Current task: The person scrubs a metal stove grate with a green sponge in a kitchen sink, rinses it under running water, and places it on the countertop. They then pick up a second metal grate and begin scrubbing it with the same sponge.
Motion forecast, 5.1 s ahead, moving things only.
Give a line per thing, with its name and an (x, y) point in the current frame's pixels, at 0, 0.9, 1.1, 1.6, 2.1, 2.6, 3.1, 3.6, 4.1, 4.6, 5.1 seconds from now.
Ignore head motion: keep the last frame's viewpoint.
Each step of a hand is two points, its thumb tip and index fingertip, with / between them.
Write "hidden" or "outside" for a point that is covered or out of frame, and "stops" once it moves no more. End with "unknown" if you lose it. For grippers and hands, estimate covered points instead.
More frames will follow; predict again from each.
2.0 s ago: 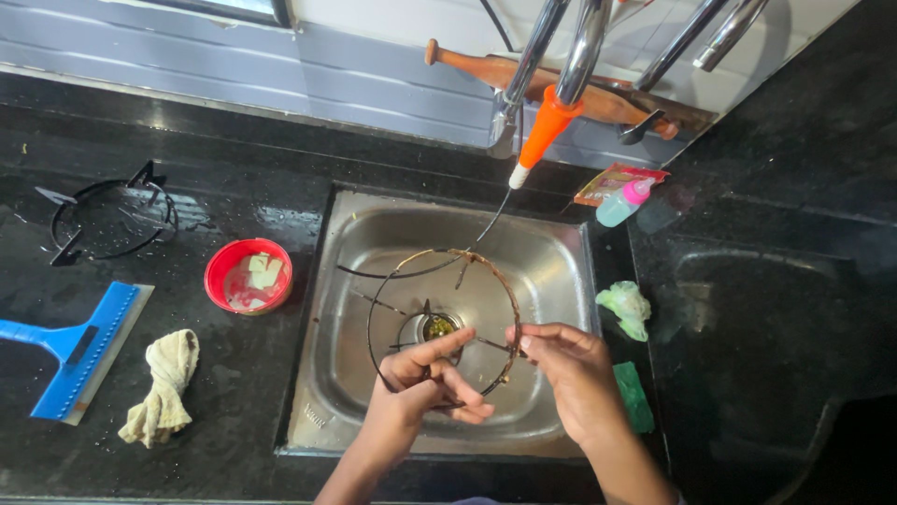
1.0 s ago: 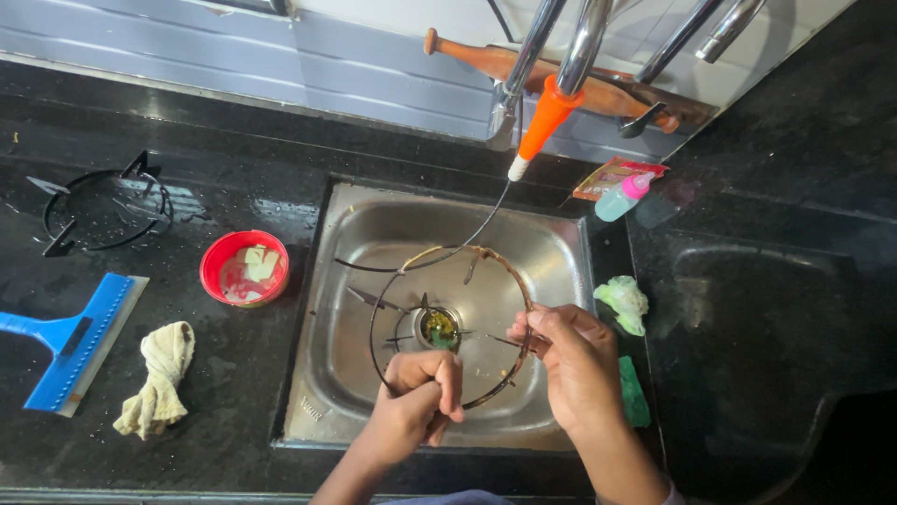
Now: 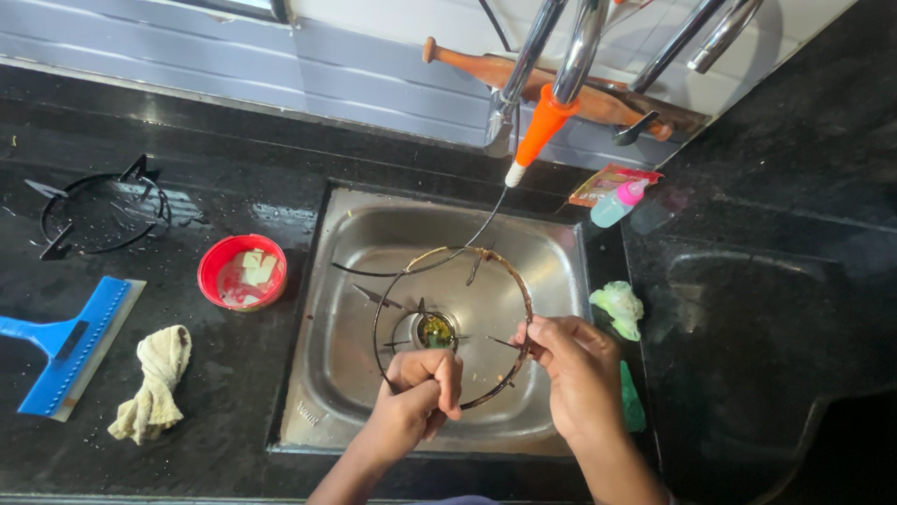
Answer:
rusty round metal stove grate: (453, 328) (458, 336) (455, 334) (445, 326) (461, 347) (467, 355) (472, 362) (466, 350) (430, 336) (421, 332) (361, 327)
green and yellow sponge: (632, 397) (632, 397) (632, 397) (632, 397) hidden hidden hidden hidden hidden hidden (587, 365)
left hand: (451, 388)/(439, 405) (445, 403)/(436, 416) (443, 401)/(432, 414) (436, 395)/(421, 406) (442, 415)/(431, 426) (443, 421)/(428, 432) (438, 425)/(427, 439) (441, 418)/(428, 426) (424, 399)/(409, 407) (415, 395)/(405, 405) (368, 386)/(360, 390)
right hand: (538, 326)/(533, 328) (548, 310)/(545, 316) (546, 323)/(542, 327) (540, 329)/(539, 337) (544, 312)/(542, 318) (548, 305)/(545, 308) (545, 303)/(542, 306) (544, 306)/(538, 295) (562, 300)/(559, 300) (600, 296)/(560, 282) (557, 382)/(583, 349)

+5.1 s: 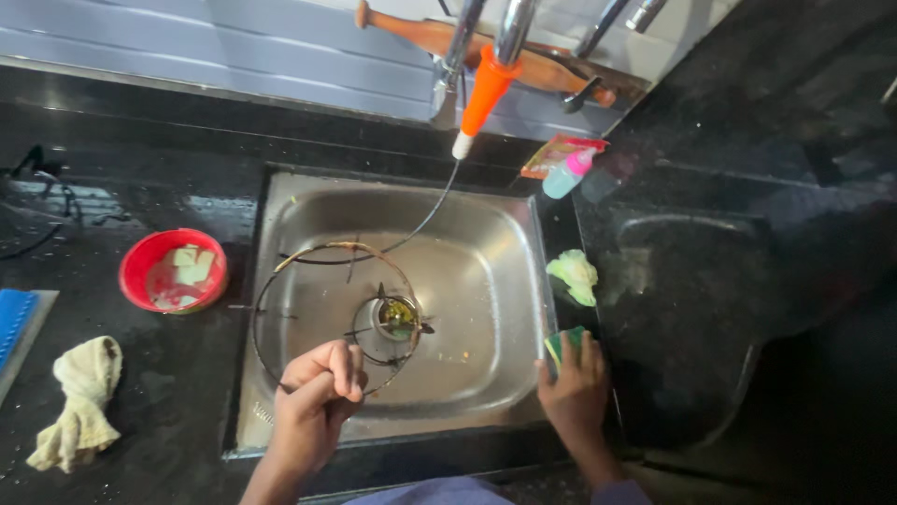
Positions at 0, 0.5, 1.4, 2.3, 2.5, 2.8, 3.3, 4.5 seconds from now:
rusty round metal stove grate: (336, 321) (350, 332) (284, 369) (302, 294) (311, 295) (338, 284) (366, 272) (387, 259)
green and yellow sponge: (565, 349) (557, 344) (174, 264) (421, 350) (427, 345) (420, 347) (445, 340) (560, 287)
left hand: (346, 381)/(338, 386) (360, 387)/(352, 392) (307, 409)/(304, 418) (332, 348)/(337, 321) (343, 344)/(358, 291) (363, 335)/(359, 266) (390, 327)/(388, 259) (387, 324)/(388, 246)
right hand: (537, 366)/(560, 333) (567, 349)/(549, 338) (209, 282)/(216, 271) (434, 382)/(418, 333) (441, 371)/(422, 321) (442, 376)/(413, 330) (478, 365)/(447, 320) (558, 310)/(542, 274)

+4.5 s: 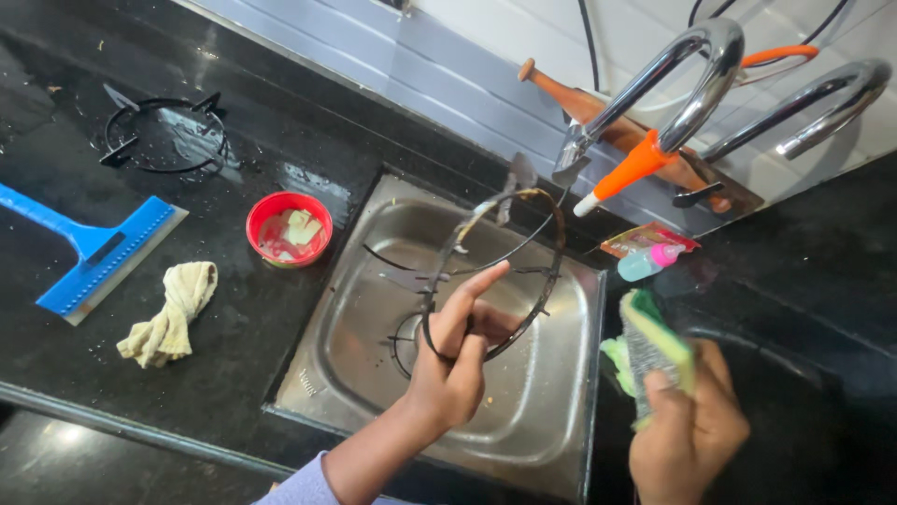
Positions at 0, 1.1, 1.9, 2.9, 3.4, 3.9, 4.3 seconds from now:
rusty round metal stove grate: (493, 275) (499, 282) (463, 255) (458, 256) (456, 269) (472, 294) (467, 292)
green and yellow sponge: (655, 353) (515, 353) (528, 315) (501, 346) (532, 364) (506, 373) (545, 351)
left hand: (472, 335)/(499, 263) (469, 334)/(502, 274) (456, 312)/(482, 251) (457, 318)/(485, 270) (460, 326)/(495, 276) (479, 328)/(506, 301) (473, 348)/(510, 307)
right hand: (647, 375)/(641, 336) (533, 374)/(517, 324) (525, 351)/(507, 301) (519, 367)/(501, 319) (546, 378)/(549, 318) (515, 382)/(521, 328) (538, 389)/(526, 335)

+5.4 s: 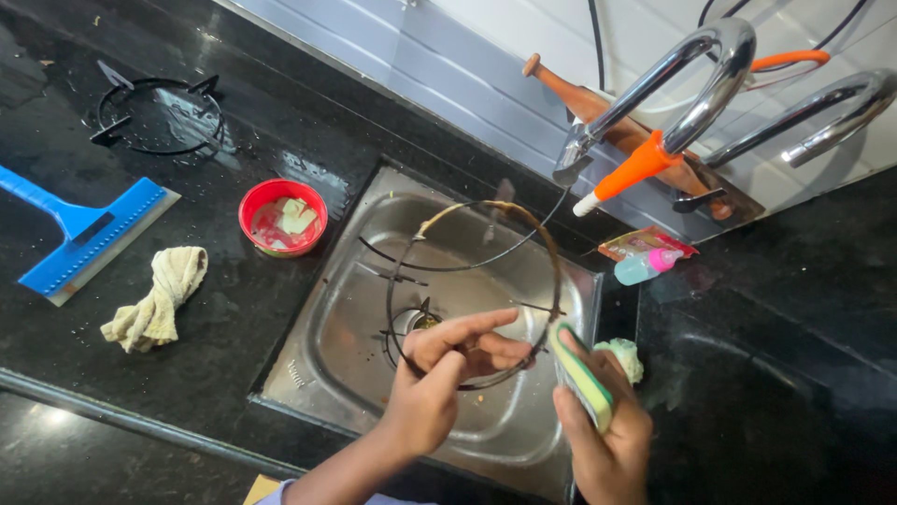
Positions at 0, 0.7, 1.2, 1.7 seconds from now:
green and yellow sponge: (580, 376) (574, 385) (570, 392) (604, 406)
right hand: (564, 385)/(570, 331) (567, 384)/(560, 341) (561, 397)/(564, 353) (595, 408)/(585, 360)

